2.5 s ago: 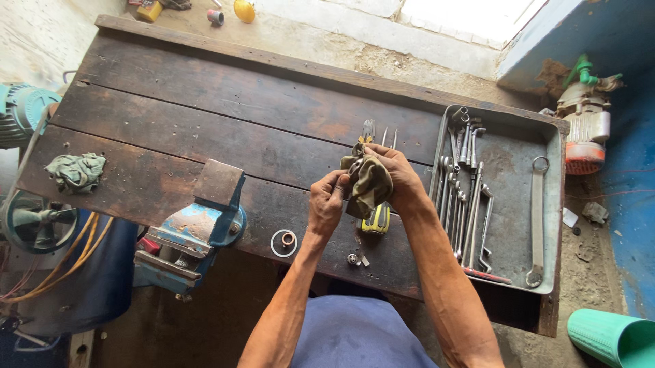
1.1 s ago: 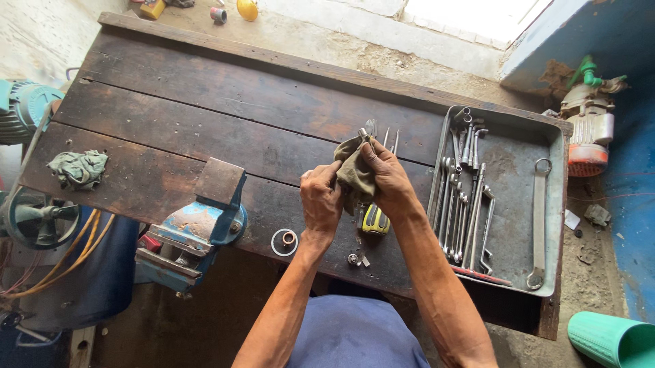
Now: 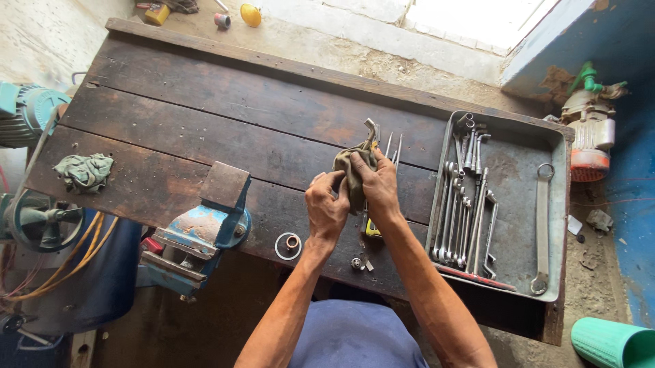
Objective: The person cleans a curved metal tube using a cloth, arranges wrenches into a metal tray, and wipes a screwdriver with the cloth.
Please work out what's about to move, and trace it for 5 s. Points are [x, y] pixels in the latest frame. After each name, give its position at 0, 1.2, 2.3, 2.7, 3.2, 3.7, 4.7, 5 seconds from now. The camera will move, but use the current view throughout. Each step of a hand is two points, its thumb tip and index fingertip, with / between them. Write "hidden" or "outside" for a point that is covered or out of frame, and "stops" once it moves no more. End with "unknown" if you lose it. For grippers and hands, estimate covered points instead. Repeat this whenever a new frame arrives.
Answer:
olive green cloth: [354, 172] [345, 179] [337, 198] [352, 170] [347, 189] [348, 195] [355, 173] [346, 181]
curved metal socket wrench: [368, 138] [335, 148] [317, 160] [329, 156] [335, 173] [337, 169] [347, 179] [353, 150]
left hand: [347, 175]/[345, 170] [341, 150]/[342, 153] [315, 150]/[326, 156] [329, 163]/[337, 169] [333, 179]/[339, 177] [340, 174]/[336, 171] [340, 182]/[343, 192] [336, 174]/[342, 185]
right hand: [354, 155]/[351, 153] [335, 172]/[345, 176] [333, 183]/[331, 180] [359, 165]/[361, 146] [344, 162]/[338, 166] [367, 169]/[351, 169] [362, 152]/[354, 161] [342, 163]/[334, 171]

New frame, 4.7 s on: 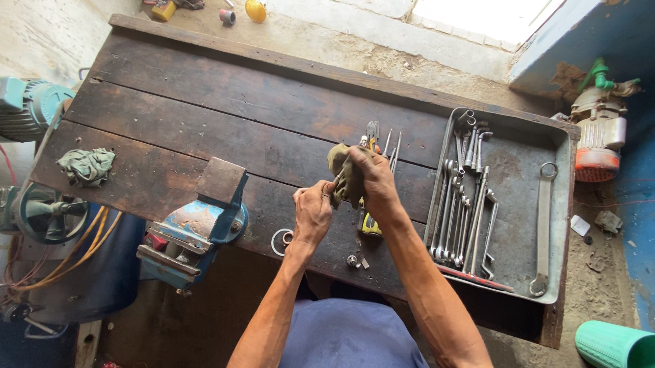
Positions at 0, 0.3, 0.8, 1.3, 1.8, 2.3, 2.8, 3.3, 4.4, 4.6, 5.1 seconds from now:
olive green cloth: [346, 172] [337, 179] [330, 190] [320, 202] [315, 195] [307, 193] [317, 196] stops
curved metal socket wrench: [339, 178] [345, 149] [319, 166] [301, 168] [283, 165] [289, 163] [321, 169] [382, 172] [482, 152] [482, 148] [485, 145]
left hand: [332, 181]/[336, 190] [329, 173]/[335, 183] [323, 168]/[322, 168] [296, 159]/[306, 163] [276, 154]/[283, 155] [287, 157]/[292, 160] [323, 167]/[325, 167] [377, 177]/[378, 164] [478, 169]/[485, 149] [476, 166]/[483, 146] [475, 161]/[485, 142]
right hand: [353, 151]/[346, 160] [333, 162]/[327, 170] [319, 185]/[323, 189] [309, 192]/[309, 190] [295, 190]/[305, 182] [286, 192]/[293, 170] [320, 187]/[326, 178] [382, 188]/[388, 182] [484, 159]/[487, 158] [485, 155]/[486, 154] [488, 150]/[487, 152]

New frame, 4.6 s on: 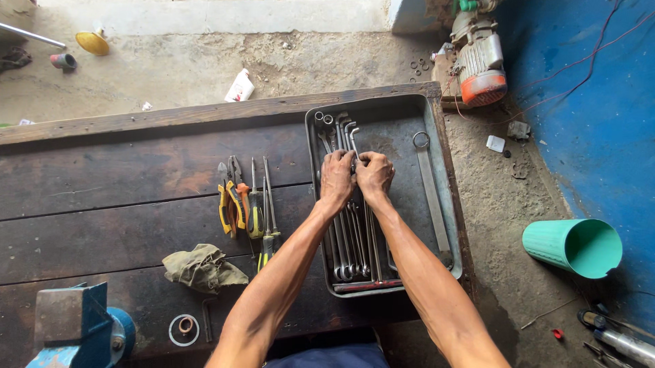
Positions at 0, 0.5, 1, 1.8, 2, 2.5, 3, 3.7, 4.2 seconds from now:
olive green cloth: [203, 269] [203, 269] [203, 269] [203, 269] [203, 269] [203, 269] [203, 269] [213, 271] [291, 266]
left hand: [353, 176]/[352, 152] [351, 170]/[352, 147] [352, 169]/[348, 149] [316, 223]/[304, 193] [298, 246]/[283, 214] [246, 292]/[221, 263] [217, 305]/[199, 279] [187, 313]/[189, 305] [255, 332]/[241, 315]
right hand: [358, 160]/[360, 157] [358, 155]/[360, 155] [359, 157]/[364, 152] [328, 213]/[332, 195] [308, 234]/[313, 214] [251, 282]/[256, 260] [214, 309]/[215, 287] [198, 313]/[202, 288] [278, 296]/[285, 280]

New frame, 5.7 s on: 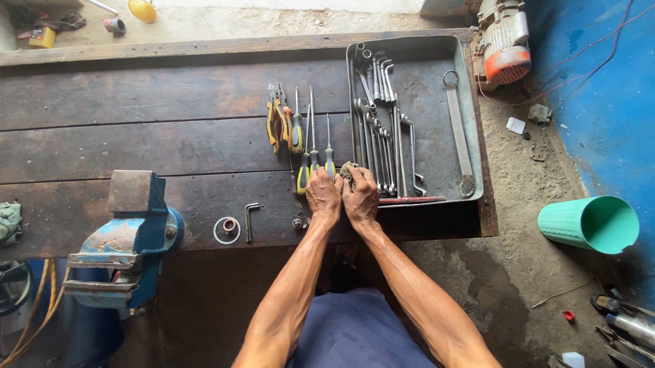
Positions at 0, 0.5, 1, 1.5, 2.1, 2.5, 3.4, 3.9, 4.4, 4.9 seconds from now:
olive green cloth: [349, 174] [348, 175] [343, 179] [345, 181] [345, 187] [346, 184] [274, 184] [279, 155] [281, 132] [265, 130]
long yellow-black flathead screwdriver: [314, 151] [314, 151] [314, 151] [317, 154] [321, 156] [314, 160] [269, 182] [256, 190] [248, 194] [242, 199]
left hand: [340, 176]/[327, 175] [341, 178]/[326, 173] [322, 175]/[312, 174] [328, 177]/[311, 174] [329, 179]/[318, 183] [306, 180]/[298, 183] [247, 216]/[249, 206] [226, 226]/[234, 216] [215, 232]/[225, 223] [213, 235]/[221, 228]
right hand: [345, 179]/[348, 166] [340, 180]/[345, 167] [341, 186]/[343, 170] [341, 190]/[345, 175] [341, 191]/[347, 177] [343, 183]/[350, 172] [246, 175]/[266, 156] [251, 144]/[272, 131] [256, 119]/[265, 112] [236, 115]/[236, 113]

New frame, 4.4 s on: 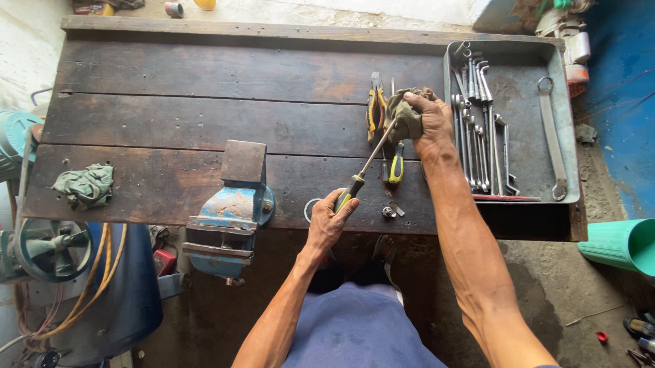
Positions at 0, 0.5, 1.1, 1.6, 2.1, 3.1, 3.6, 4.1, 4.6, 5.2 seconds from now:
olive green cloth: [406, 114] [399, 110] [375, 142] [354, 151] [358, 161] [400, 104] [366, 136] [370, 148] [370, 154] [376, 160]
long yellow-black flathead screwdriver: [362, 173] [355, 177] [356, 168] [351, 145] [355, 154] [357, 163] [354, 155] [364, 144] [376, 136] [370, 149]
left hand: [357, 202]/[355, 196] [353, 206]/[348, 201] [356, 194]/[349, 191] [350, 170]/[343, 165] [353, 182]/[346, 180] [353, 192]/[348, 191] [353, 181]/[346, 181] [361, 168]/[359, 180] [369, 163]/[371, 168] [383, 190]/[362, 178]
right hand: [409, 96]/[414, 90] [400, 89]/[397, 88] [379, 124]/[376, 126] [351, 138]/[346, 136] [352, 148]/[348, 150] [407, 75]/[400, 86] [370, 113]/[363, 124] [364, 140]/[359, 138] [383, 152]/[364, 141] [375, 151]/[366, 152]

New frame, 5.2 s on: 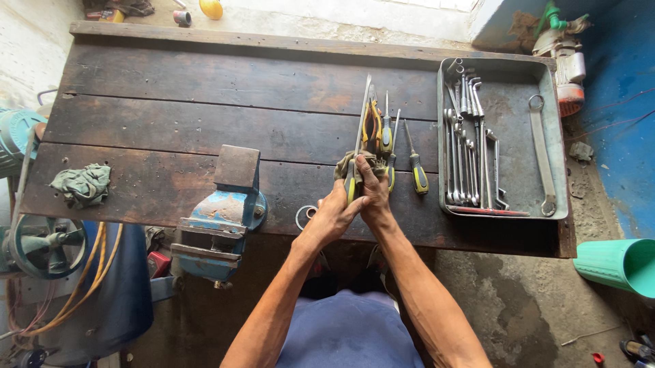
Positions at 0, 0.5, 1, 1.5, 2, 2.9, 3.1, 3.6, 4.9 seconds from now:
olive green cloth: [360, 169] [348, 177] [335, 182] [312, 192] [309, 188] [313, 187] [327, 177] [322, 188] [328, 167]
long yellow-black flathead screwdriver: [355, 157] [334, 171] [313, 168] [316, 167] [317, 163] [322, 160] stops
left hand: [367, 199]/[348, 186] [333, 193]/[326, 190] [299, 191]/[309, 181] [299, 184]/[311, 176] [299, 179]/[310, 173] [308, 180]/[318, 172] stops
right hand: [359, 160]/[351, 161] [347, 166]/[352, 170] [331, 184]/[333, 171] [306, 194]/[304, 184] [306, 184]/[303, 178] [314, 185]/[308, 179] [321, 174]/[319, 165] [320, 186]/[316, 181] [324, 162]/[322, 157]

